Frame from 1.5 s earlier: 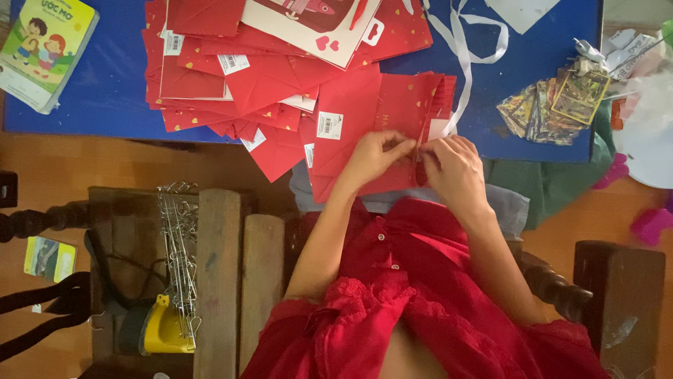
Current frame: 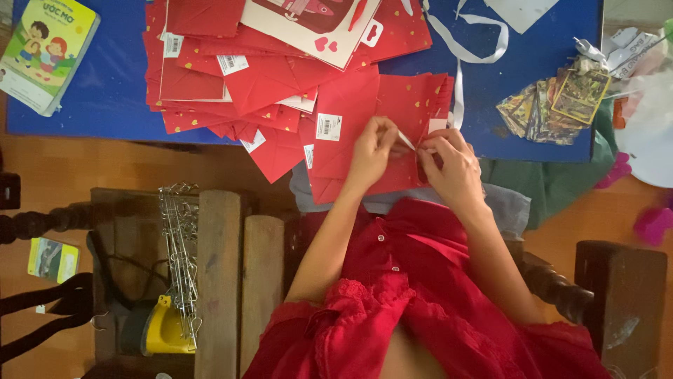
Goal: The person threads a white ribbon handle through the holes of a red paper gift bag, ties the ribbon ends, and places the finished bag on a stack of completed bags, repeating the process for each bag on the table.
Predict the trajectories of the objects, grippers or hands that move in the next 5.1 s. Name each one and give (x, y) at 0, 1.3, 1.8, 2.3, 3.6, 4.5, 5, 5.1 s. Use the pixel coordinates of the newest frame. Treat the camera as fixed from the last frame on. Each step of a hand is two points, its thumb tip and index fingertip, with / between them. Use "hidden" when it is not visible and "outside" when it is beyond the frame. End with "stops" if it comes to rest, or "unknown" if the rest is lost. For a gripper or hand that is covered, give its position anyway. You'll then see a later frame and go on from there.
red paper gift bag with gold hearts: (381, 118) (381, 120) (381, 115) (384, 116) (384, 135) (379, 128) (378, 114) (378, 110)
white ribbon handle: (459, 105) (402, 148) (398, 134) (379, 124) (378, 126) (410, 197) (397, 189) (398, 187)
left hand: (394, 128)/(396, 126) (414, 153)/(414, 147) (396, 127)/(394, 117) (380, 123)/(386, 125) (335, 139)/(326, 126) (382, 232)/(380, 228) (413, 125)/(417, 126) (414, 122)/(417, 123)
right hand: (423, 153)/(424, 147) (425, 151)/(426, 145) (425, 150)/(426, 147) (421, 151)/(432, 151) (429, 143)/(437, 151) (428, 145)/(438, 134) (430, 147)/(441, 115) (430, 148)/(442, 111)

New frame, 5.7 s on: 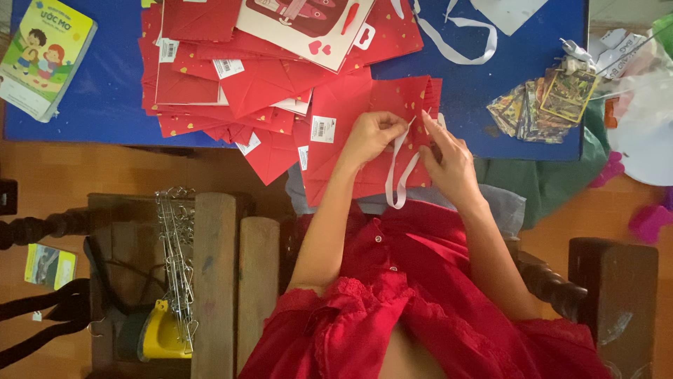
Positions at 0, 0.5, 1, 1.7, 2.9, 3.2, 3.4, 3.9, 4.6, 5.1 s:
white ribbon handle: (392, 189) (392, 188) (389, 184) (388, 188) (388, 186) (389, 184) (399, 175) (399, 175) (414, 119) (420, 112)
left hand: (403, 126)/(406, 128) (401, 122)/(403, 124) (403, 118)/(406, 117) (419, 113)/(407, 110) (405, 110)/(401, 120) stops
right hand: (424, 151)/(426, 113) (424, 152)/(425, 115) (422, 152)/(419, 119) (431, 115)/(434, 87) (414, 115)/(413, 110) (419, 110)/(418, 107) (432, 109)/(429, 102) (421, 115)/(419, 110) (430, 112)/(429, 108) (431, 113)/(433, 103)

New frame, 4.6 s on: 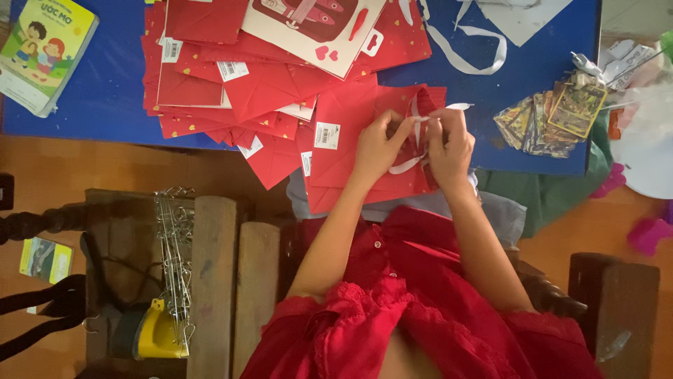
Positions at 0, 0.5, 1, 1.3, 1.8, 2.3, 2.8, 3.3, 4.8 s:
red paper gift bag with gold hearts: (370, 123) (371, 124) (371, 122) (371, 122) (371, 121) (372, 120) (373, 126) (379, 124) (488, 97)
white ribbon handle: (419, 126) (425, 119) (431, 118) (456, 116) (464, 111) (465, 110) (456, 126) (424, 144) (530, 131)
red paper gift bag with white hang tag: (320, 199) (320, 199) (320, 199) (320, 199) (320, 199) (320, 199) (320, 199) (320, 199) (369, 151)
left hand: (412, 121)/(406, 129) (413, 121)/(407, 129) (413, 121)/(406, 129) (413, 120)/(406, 128) (414, 122)/(402, 128) (404, 122)/(397, 130) (420, 129)/(405, 142) (418, 138)/(396, 154) (399, 130)/(397, 127)
right hand: (435, 120)/(434, 116) (435, 121)/(438, 111) (440, 117)/(441, 110) (423, 124)/(422, 118) (447, 116)/(443, 113) (418, 135)/(422, 108) (422, 147)/(418, 134) (420, 190)/(405, 179) (516, 148)/(530, 141)

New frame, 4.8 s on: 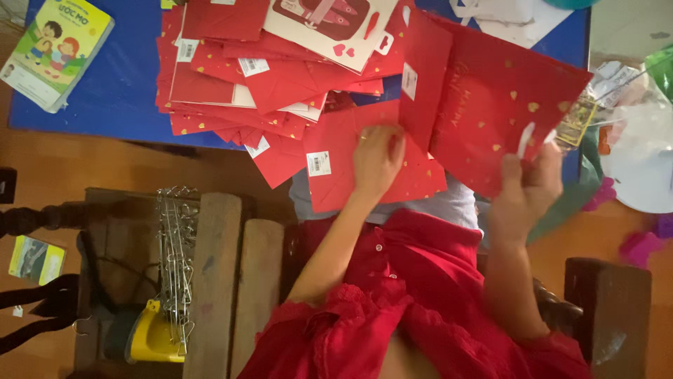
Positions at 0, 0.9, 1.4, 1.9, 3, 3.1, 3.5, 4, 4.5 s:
red paper gift bag with gold hearts: (486, 105) (311, 58) stops
white ribbon handle: (526, 139) (370, 52) stops
red paper gift bag with white hang tag: (370, 156) (368, 157) (369, 154) (370, 154) (367, 146) (367, 145) stops
white ribbon handle: (472, 82) (472, 82) (453, 87) (453, 111) (487, 112) (487, 113) (487, 120) (485, 122) (484, 125)
left hand: (400, 136)/(398, 134) (416, 156)/(404, 125) (442, 177)/(424, 127) (428, 172)/(425, 131) (404, 146)/(398, 147) (405, 147)/(397, 152) (407, 150)/(400, 147) (409, 147)/(402, 148) (411, 161)/(401, 154)
right hand: (512, 155)/(526, 148) (393, 118)/(385, 97) (460, 95)/(465, 88) (460, 124)/(470, 114) (417, 139)/(422, 134) (417, 141)/(421, 137) (417, 153)/(418, 147) stops

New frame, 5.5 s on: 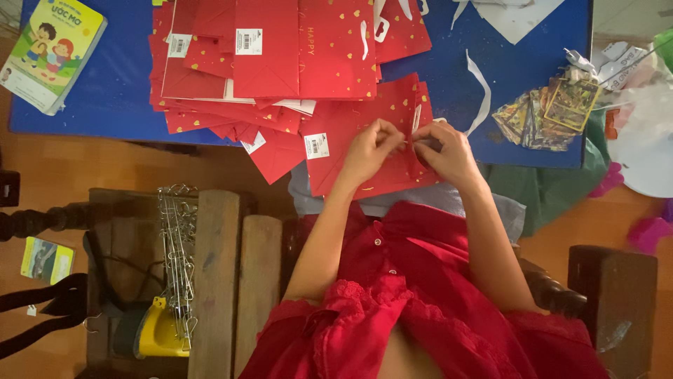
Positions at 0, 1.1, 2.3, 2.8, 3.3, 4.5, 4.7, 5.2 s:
white ribbon handle: (483, 114) (469, 120) (470, 121) (439, 122) (403, 140) (399, 140) (399, 140) (395, 136)
left hand: (401, 134)/(398, 135) (385, 118)/(386, 123) (407, 151)/(402, 140) (390, 127)/(390, 126) (401, 137)/(395, 136) (407, 142)/(404, 132) (405, 145)/(401, 141) (406, 147)/(397, 128)

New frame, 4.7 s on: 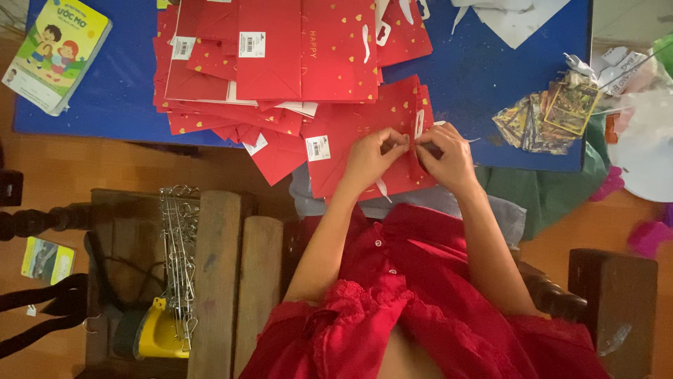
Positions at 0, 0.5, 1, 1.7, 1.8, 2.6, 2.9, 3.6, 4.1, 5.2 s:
white ribbon handle: (400, 143) (396, 139) (383, 182) (382, 188) (381, 190) (372, 193) (369, 188) (382, 174) (404, 159) (405, 196)
left hand: (406, 147)/(402, 143) (406, 150)/(398, 131) (398, 142)/(394, 142) (404, 146)/(401, 143) (400, 137)/(395, 137) (392, 132)/(393, 136) (394, 140)/(394, 140) (369, 204)/(372, 204) (397, 207)/(392, 199) (402, 122)/(399, 123)
right hand: (419, 148)/(418, 141) (419, 148)/(418, 139) (415, 148)/(415, 141) (418, 150)/(416, 141) (418, 149)/(417, 142) (416, 148)/(418, 139) (414, 151)/(420, 141) (418, 147)/(423, 139) (423, 144)/(428, 118) (420, 137)/(424, 125)

